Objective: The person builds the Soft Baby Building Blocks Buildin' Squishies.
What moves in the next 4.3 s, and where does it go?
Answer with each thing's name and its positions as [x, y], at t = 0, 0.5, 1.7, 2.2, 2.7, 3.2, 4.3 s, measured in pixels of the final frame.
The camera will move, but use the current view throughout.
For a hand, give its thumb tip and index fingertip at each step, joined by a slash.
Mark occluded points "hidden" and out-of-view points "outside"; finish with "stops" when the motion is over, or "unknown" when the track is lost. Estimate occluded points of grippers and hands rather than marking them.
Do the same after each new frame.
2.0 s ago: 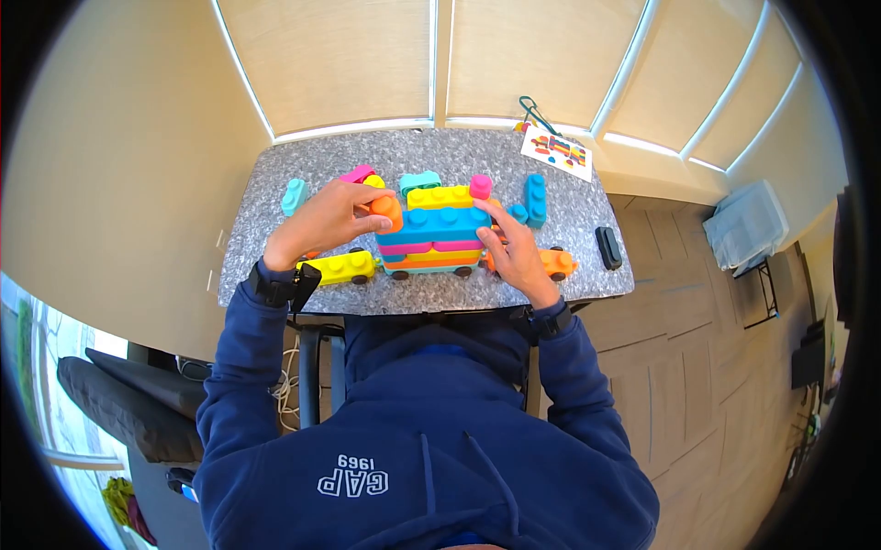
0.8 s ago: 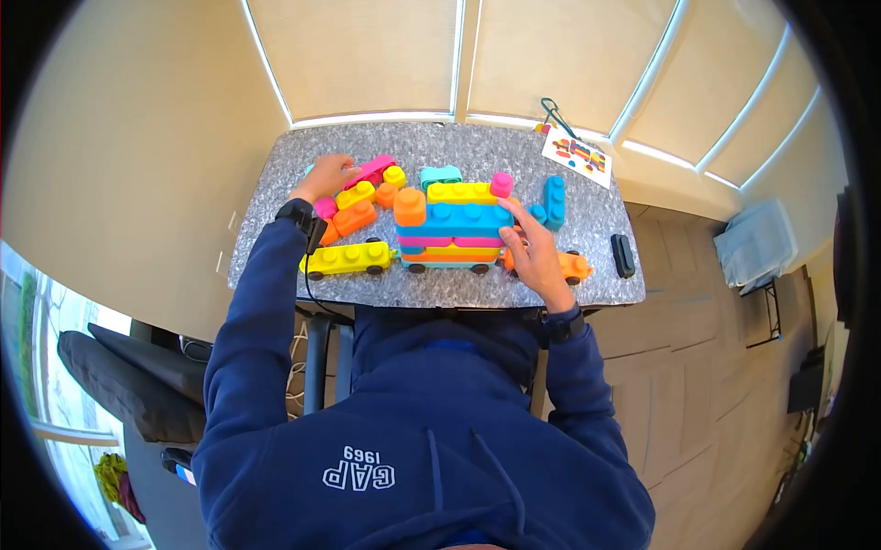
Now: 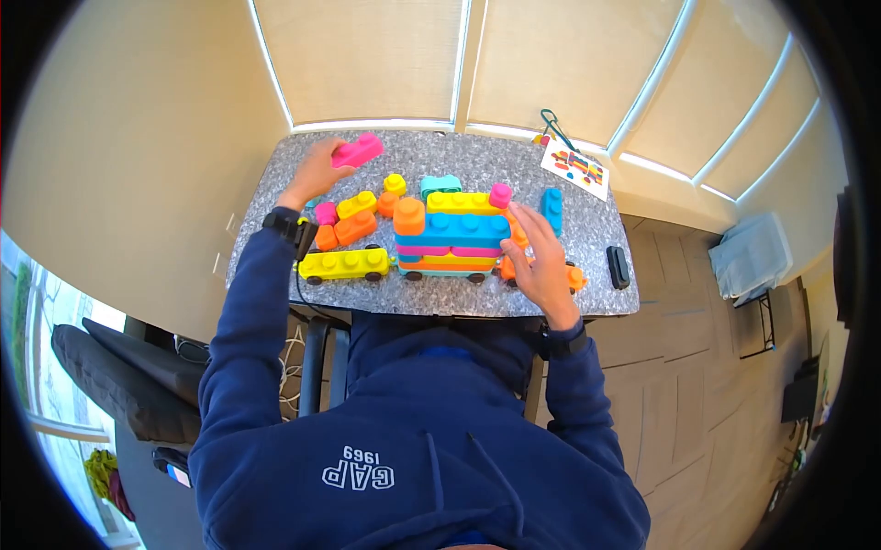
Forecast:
long pink block: [357, 151] [343, 258] [325, 260] [336, 270] stops
pink single-stud block: [326, 213] [326, 213] [326, 213] [327, 208] [302, 216] [301, 261] [304, 265]
left hand: [352, 169]/[345, 146] [339, 267]/[340, 236] [337, 263]/[344, 234] [328, 213]/[331, 197] [304, 219]/[300, 199] [301, 268]/[308, 243] [308, 215]/[300, 203]
right hand: [505, 236]/[513, 202] [421, 286]/[411, 271] [366, 265]/[353, 234] [363, 264]/[352, 237] [366, 266]/[353, 238] [365, 266]/[352, 237] [364, 274]/[349, 246]

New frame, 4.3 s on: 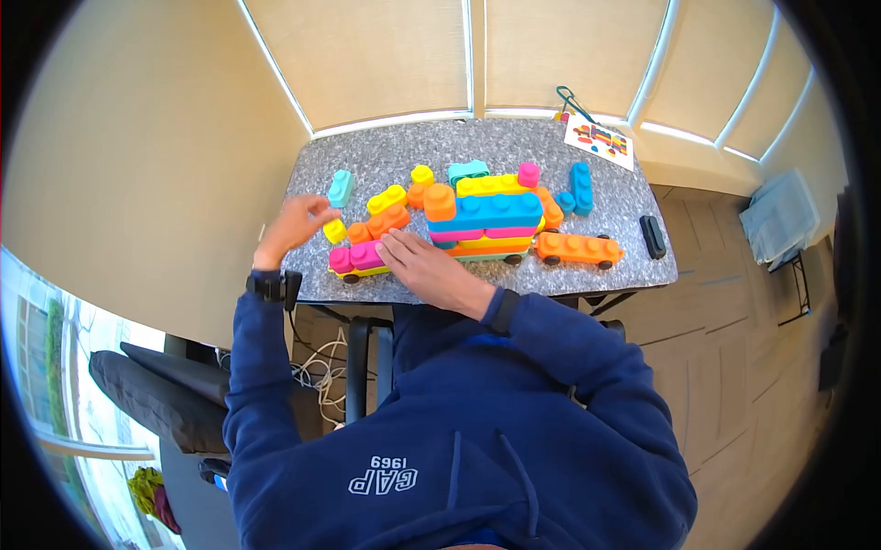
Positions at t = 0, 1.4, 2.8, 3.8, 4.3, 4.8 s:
light blue two-stud block: [340, 188] [389, 238] [396, 242] stops
yellow single-stud block: [335, 231] [335, 231] [335, 231] [350, 241] [356, 246] [357, 252]
left hand: [338, 214]/[330, 203] [382, 249]/[383, 223] [319, 215]/[318, 199] [353, 250]/[354, 224] [357, 254]/[361, 230] [347, 232]/[346, 215]
right hand: [401, 266]/[383, 239] [550, 275]/[546, 264] [507, 223]/[500, 197] stops

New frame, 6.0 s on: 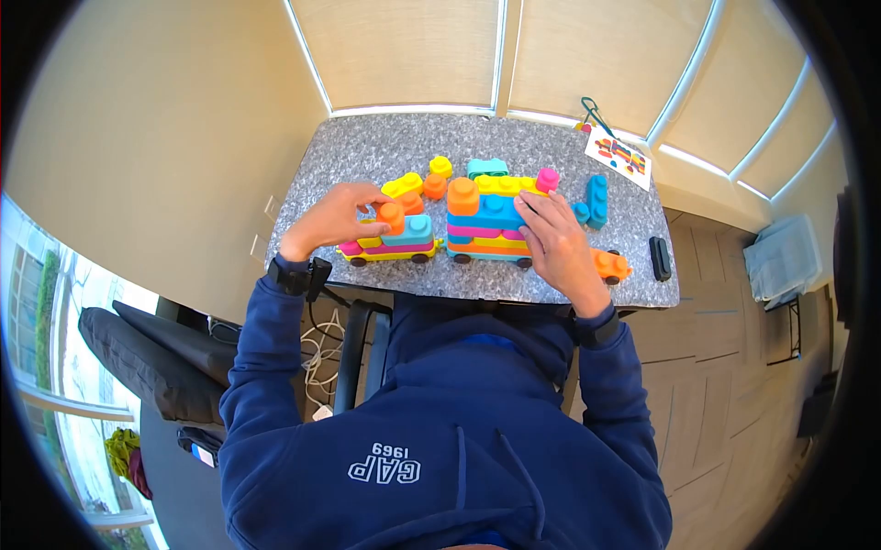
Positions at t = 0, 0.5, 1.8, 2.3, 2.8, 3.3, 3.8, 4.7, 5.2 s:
orange single-stud block: [435, 187] [435, 187] [438, 182] [415, 209] [412, 217] [407, 220] [403, 220] [398, 217] [397, 215]
left hand: [385, 225]/[389, 202] [386, 230]/[386, 209] [433, 181]/[431, 168] [407, 204]/[404, 187] [405, 217]/[399, 202] [406, 233]/[406, 204] [404, 234]/[409, 203] [396, 232]/[400, 200] [401, 234]/[404, 196]
right hand: [526, 227]/[519, 201] [526, 227]/[519, 202] [528, 227]/[520, 200] [526, 228]/[518, 201] [520, 227]/[512, 200] [509, 230]/[501, 200] [505, 231]/[497, 200] [606, 171]/[614, 162] [588, 200]/[608, 202]

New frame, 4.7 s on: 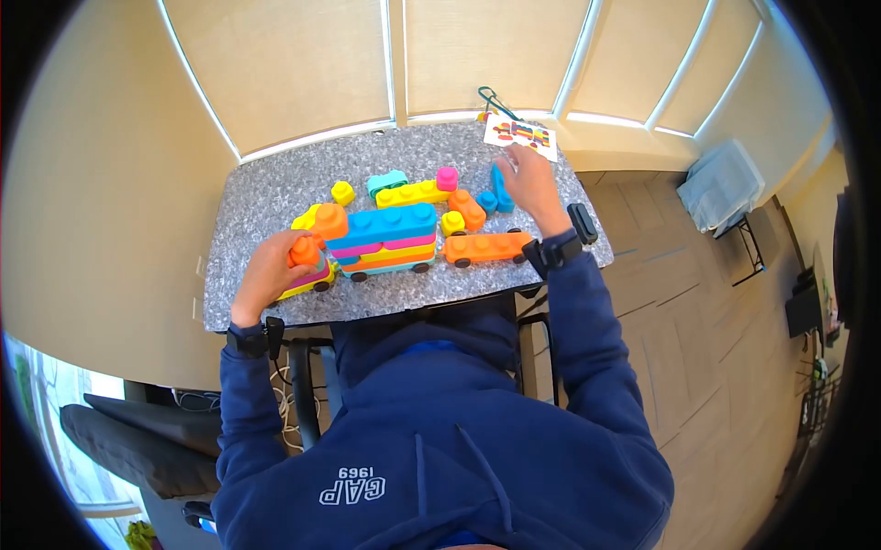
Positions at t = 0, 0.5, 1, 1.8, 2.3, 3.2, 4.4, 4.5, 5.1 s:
blue three-stud block: [501, 190] [501, 184] [513, 171] [483, 239] stops
yellow single-stud block: [453, 223] [453, 223] [453, 223] [453, 223] [453, 223] [453, 223] [523, 236] stops
left hand: [309, 266]/[305, 235] [312, 267]/[306, 230] [403, 289]/[401, 270] [460, 265]/[463, 234] [458, 247]/[465, 224] [448, 252]/[458, 229] stops
right hand: [499, 155]/[507, 144] [493, 187]/[515, 183] [524, 185]/[522, 160] [501, 249]/[483, 221] [498, 248]/[483, 221] [466, 213]/[462, 202] [534, 236]/[532, 223] stops

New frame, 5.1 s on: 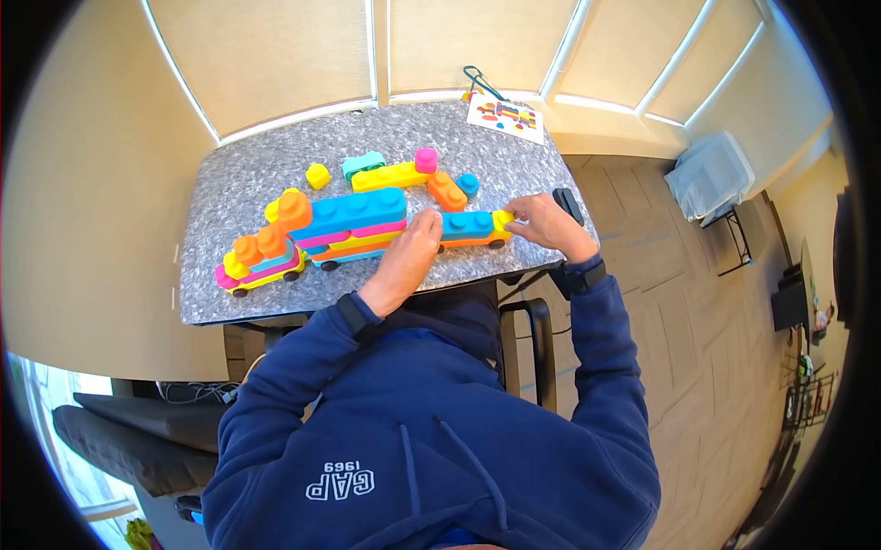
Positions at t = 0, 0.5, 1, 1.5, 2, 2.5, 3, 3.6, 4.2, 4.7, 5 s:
light orange two-stud block: hidden [278, 228] [278, 228] [281, 224] [276, 135] [466, 216] [461, 215] [465, 215] [461, 217] [448, 221] [448, 221]
orange two-stud block: [446, 191] [446, 191] [446, 191] [446, 191] [446, 191] [446, 185] [445, 185] [445, 187] [453, 179] [499, 210] [494, 212]
left hand: [426, 236]/[436, 212] [390, 258]/[390, 240] [271, 211]/[261, 206] [277, 228]/[272, 219] [243, 149]/[242, 136] [447, 223]/[442, 214] [436, 204]/[435, 204] [449, 236]/[454, 215] [444, 244]/[450, 221] stops
right hand: [510, 223]/[508, 210] [508, 225]/[506, 211] [506, 224]/[506, 210] [503, 217]/[505, 205] [458, 195]/[467, 187] [457, 194]/[462, 186] [456, 195]/[460, 189] [453, 197]/[460, 188] [461, 176]/[465, 166] [521, 210]/[513, 195] [518, 212]/[508, 197]

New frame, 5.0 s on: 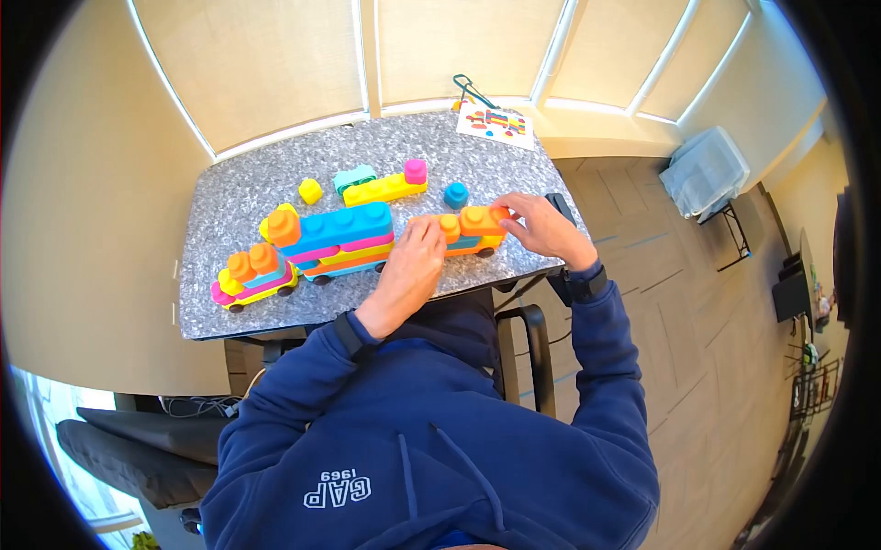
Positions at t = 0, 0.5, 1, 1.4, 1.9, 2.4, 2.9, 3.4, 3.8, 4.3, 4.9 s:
orange two-stud block: [483, 220] [481, 221] [479, 226] [480, 225] [479, 225] [479, 225] [478, 226] [479, 227] [480, 226] [476, 226] [440, 228]
yellow two-stud block: [267, 225] [267, 225] [267, 225] [272, 224] [277, 223] [272, 192] [393, 170] [438, 221] [444, 220] [443, 219] [410, 224]
left hand: [431, 255]/[439, 229] [431, 255]/[437, 228] [427, 254]/[430, 228] [255, 172]/[253, 167] [267, 227]/[255, 215] [266, 202]/[248, 198] [372, 189]/[375, 142] [417, 223]/[421, 204] [418, 226]/[418, 212] [433, 226]/[418, 214] [392, 234]/[393, 215]
right hand: [507, 220]/[497, 205] [487, 227]/[477, 204] stops

